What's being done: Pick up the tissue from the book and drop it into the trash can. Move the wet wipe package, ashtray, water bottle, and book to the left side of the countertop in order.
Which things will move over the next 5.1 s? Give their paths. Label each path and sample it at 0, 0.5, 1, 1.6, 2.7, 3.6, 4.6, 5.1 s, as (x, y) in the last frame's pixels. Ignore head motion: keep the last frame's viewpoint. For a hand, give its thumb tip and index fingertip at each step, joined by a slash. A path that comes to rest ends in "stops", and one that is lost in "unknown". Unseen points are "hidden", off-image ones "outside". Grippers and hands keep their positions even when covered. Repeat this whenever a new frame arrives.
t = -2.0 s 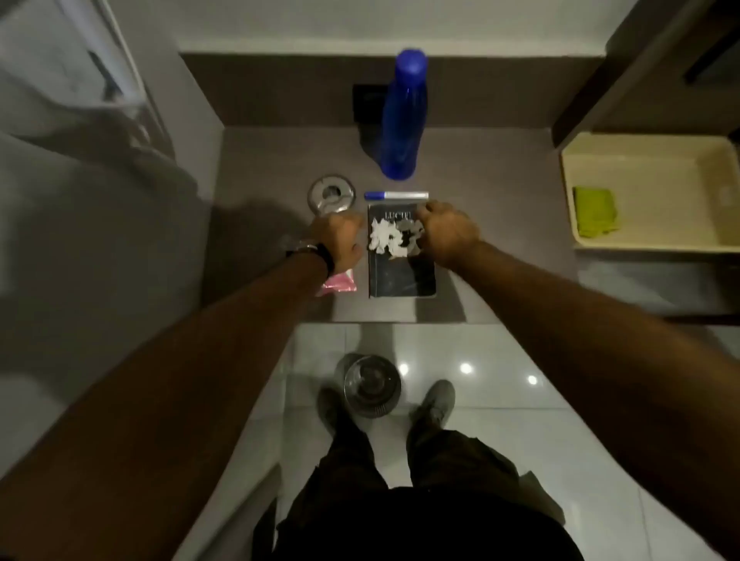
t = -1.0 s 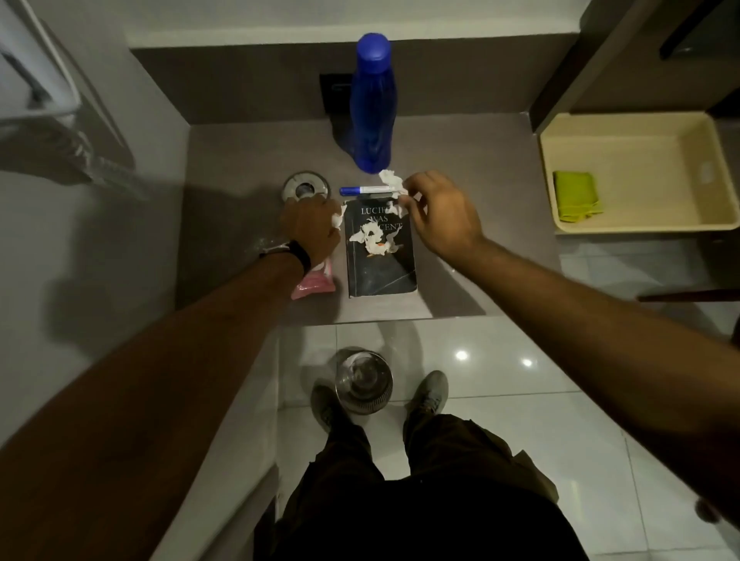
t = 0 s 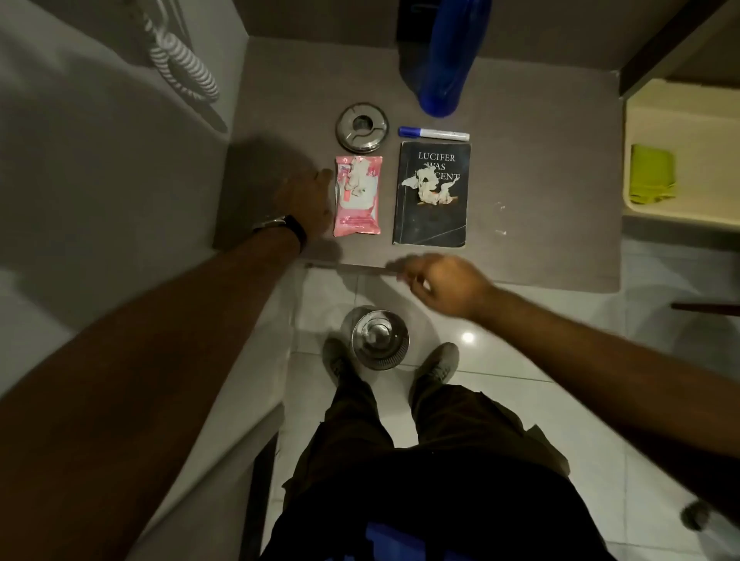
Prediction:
white tissue scrap: (430, 185) (418, 187) (433, 187) (379, 335) hidden hidden hidden hidden
white tissue scrap: (360, 176) (360, 176) (360, 176) (360, 176) (360, 168) (376, 327) hidden hidden
pink wet wipe package: (358, 196) (358, 196) (358, 196) (358, 196) (358, 196) (358, 196) (359, 191) (336, 137)
left hand: (327, 205)/(326, 181) (342, 207)/(344, 175) (336, 198)/(329, 180) (340, 209)/(334, 184) (334, 222)/(332, 192) (341, 222)/(333, 195) (340, 225)/(340, 230) (311, 185)/(306, 182)
right hand: (413, 280)/(401, 271) (426, 191)/(429, 169) (451, 189)/(447, 184) (391, 353)/(389, 330) (359, 218)/(358, 183) (376, 351)/(381, 338) (365, 223)/(376, 233) (356, 182)/(352, 188)

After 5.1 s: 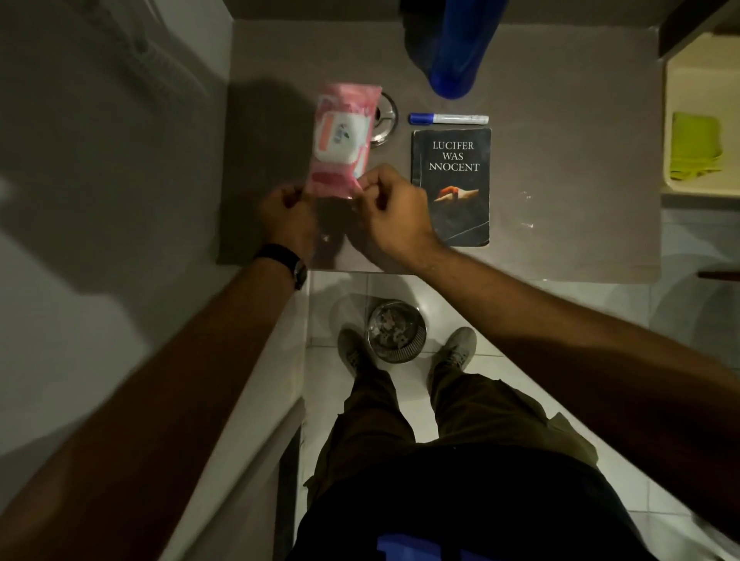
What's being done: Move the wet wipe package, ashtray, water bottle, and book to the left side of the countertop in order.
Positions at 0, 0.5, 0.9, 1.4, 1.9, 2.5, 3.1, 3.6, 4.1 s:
pink wet wipe package: (343, 139) (278, 62) (257, 45) stops
round metal ashtray: (383, 118) (383, 118) (373, 118) (361, 117) (327, 61) (320, 48) (332, 46) stops
blue water bottle: (465, 42) (465, 42) (465, 42) (465, 42) (465, 42) (465, 42) outside (241, 50) (201, 61)
left hand: (318, 192)/(312, 188) (259, 107)/(263, 101) (259, 117)/(252, 105) (293, 140)/(280, 112) (257, 187)/(241, 166) (267, 218)/(256, 172) (268, 216)/(256, 171) (267, 216)/(251, 164) (268, 200)/(252, 153)
right hand: (369, 187)/(364, 194) (302, 89)/(297, 88) (308, 89)/(318, 80) (357, 151)/(361, 83) (317, 100)/(337, 32) (299, 81)/(338, 7) (431, 51)/(476, 20) (240, 107)/(261, 75) (215, 112)/(232, 73)

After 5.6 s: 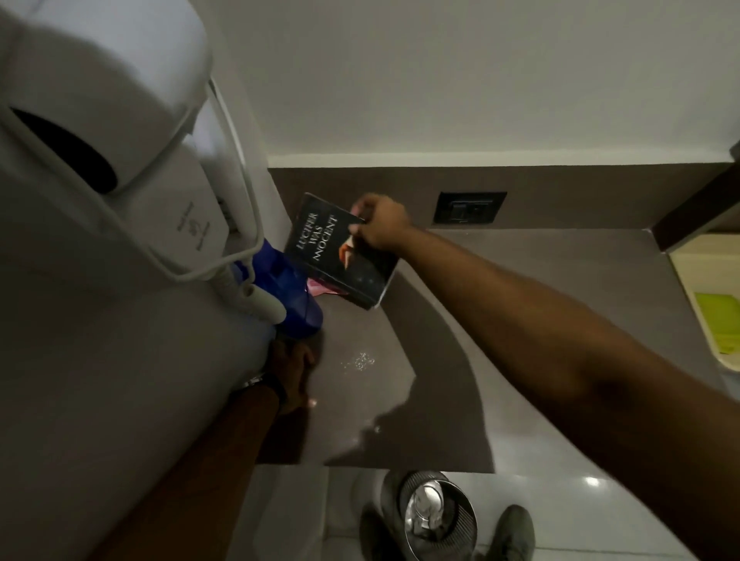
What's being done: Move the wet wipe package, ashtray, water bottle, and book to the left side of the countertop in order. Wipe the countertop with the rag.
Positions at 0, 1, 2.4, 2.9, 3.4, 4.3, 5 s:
white marker with blue cap: hidden (481, 305) (356, 307) stops
yellow-green rag: (721, 322) (721, 322) (721, 322) (722, 316) outside (454, 381) (373, 367)
right hand: (351, 228)/(353, 218) (492, 292)/(496, 285) (670, 316)/(676, 316) (709, 340)/outside outside (461, 408)/(464, 372) (374, 394)/(382, 358)

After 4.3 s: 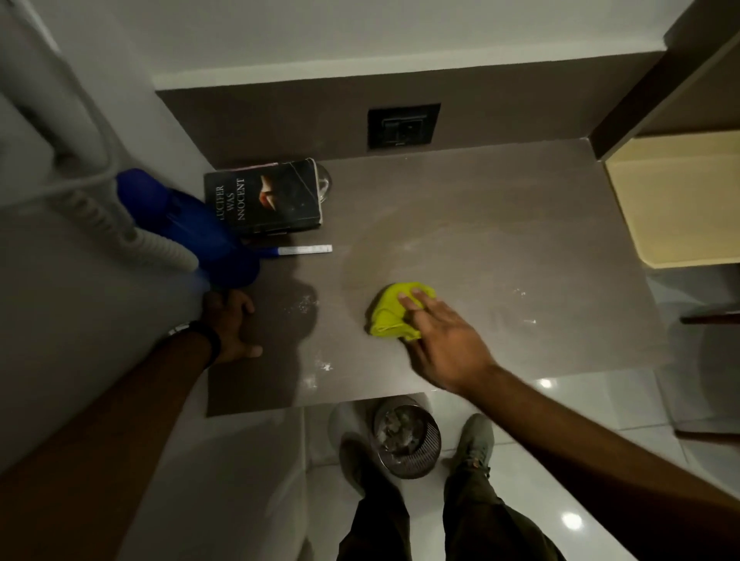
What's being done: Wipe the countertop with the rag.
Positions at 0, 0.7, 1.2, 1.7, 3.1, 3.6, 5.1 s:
yellow-green rag: (400, 311) (317, 309) (285, 319) (307, 306) (582, 305) (444, 356) (404, 259)
left hand: (260, 353)/(248, 314) (260, 353)/(247, 311) (267, 329)/(247, 310) (262, 352)/(247, 312) stops
right hand: (406, 336)/(408, 301) (318, 334)/(325, 297) (284, 362)/(278, 342) (291, 344)/(276, 306) (559, 324)/(583, 303) (449, 375)/(434, 346) (402, 295)/(392, 267)

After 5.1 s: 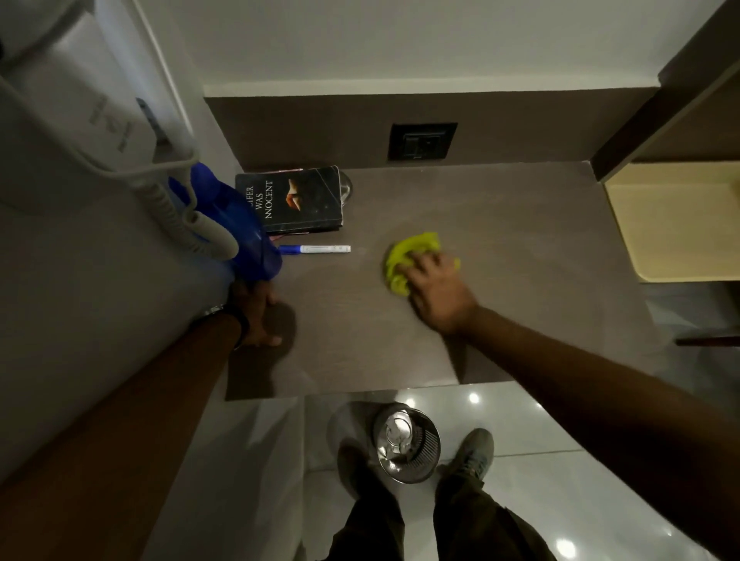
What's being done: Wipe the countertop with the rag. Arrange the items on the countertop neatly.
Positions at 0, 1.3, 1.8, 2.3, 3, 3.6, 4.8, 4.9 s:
yellow-green rag: (416, 261) (571, 215) (354, 370) (495, 418) (670, 292) (658, 244) (651, 249) (651, 249)
left hand: (279, 343)/(271, 303) (278, 343)/(268, 304) (277, 344)/(267, 304) (354, 343)/(332, 320) (685, 283)/(662, 280) (663, 261)/(654, 250) (317, 313)/(314, 305) (316, 309)/(312, 304)
right hand: (415, 295)/(406, 269) (550, 231)/(569, 214) (350, 399)/(344, 384) (506, 384)/(482, 385) (693, 273)/(672, 269) (683, 223)/(675, 229) (547, 221)/(548, 221) (505, 232)/(498, 232)

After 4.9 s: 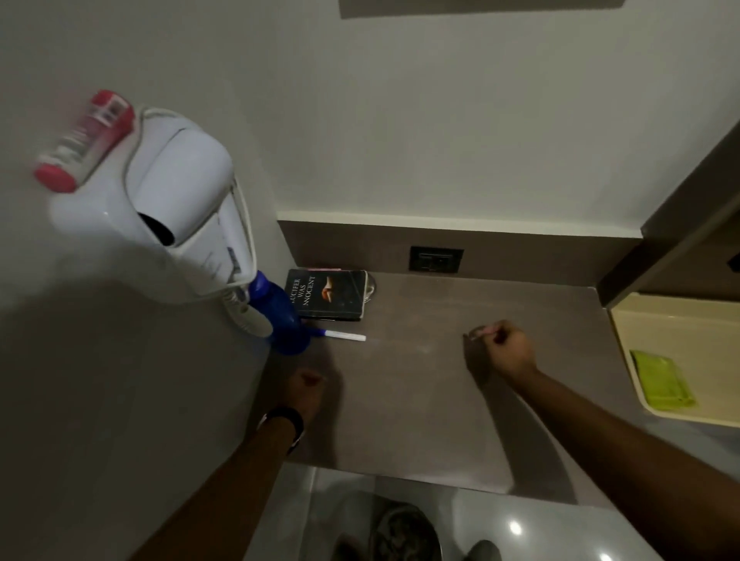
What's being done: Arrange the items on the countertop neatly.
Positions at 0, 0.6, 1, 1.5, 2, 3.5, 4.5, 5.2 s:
round metal ashtray: (370, 286) (370, 286) (370, 286) (370, 286) (370, 286) (370, 286) (365, 288) (540, 303)
black paperback book: (326, 294) (325, 293) (357, 278) (453, 405) (456, 410) (454, 396) (456, 402) (456, 402)
white marker with blue cap: (338, 334) (338, 334) (338, 334) (338, 334) (338, 334) (463, 338) (446, 331) (446, 331)
left hand: (323, 386)/(321, 381) (338, 391)/(335, 386) (353, 349)/(356, 357) (435, 422)/(432, 435) (432, 427)/(420, 433) (452, 333)/(450, 333) (368, 296)/(363, 290) (536, 322)/(535, 310)
right hand: (495, 344)/(489, 343) (352, 306)/(356, 315) (386, 306)/(385, 310) (432, 458)/(424, 467) (432, 458)/(425, 472) (429, 443)/(422, 450) (450, 448)/(440, 463) (452, 449)/(443, 467)

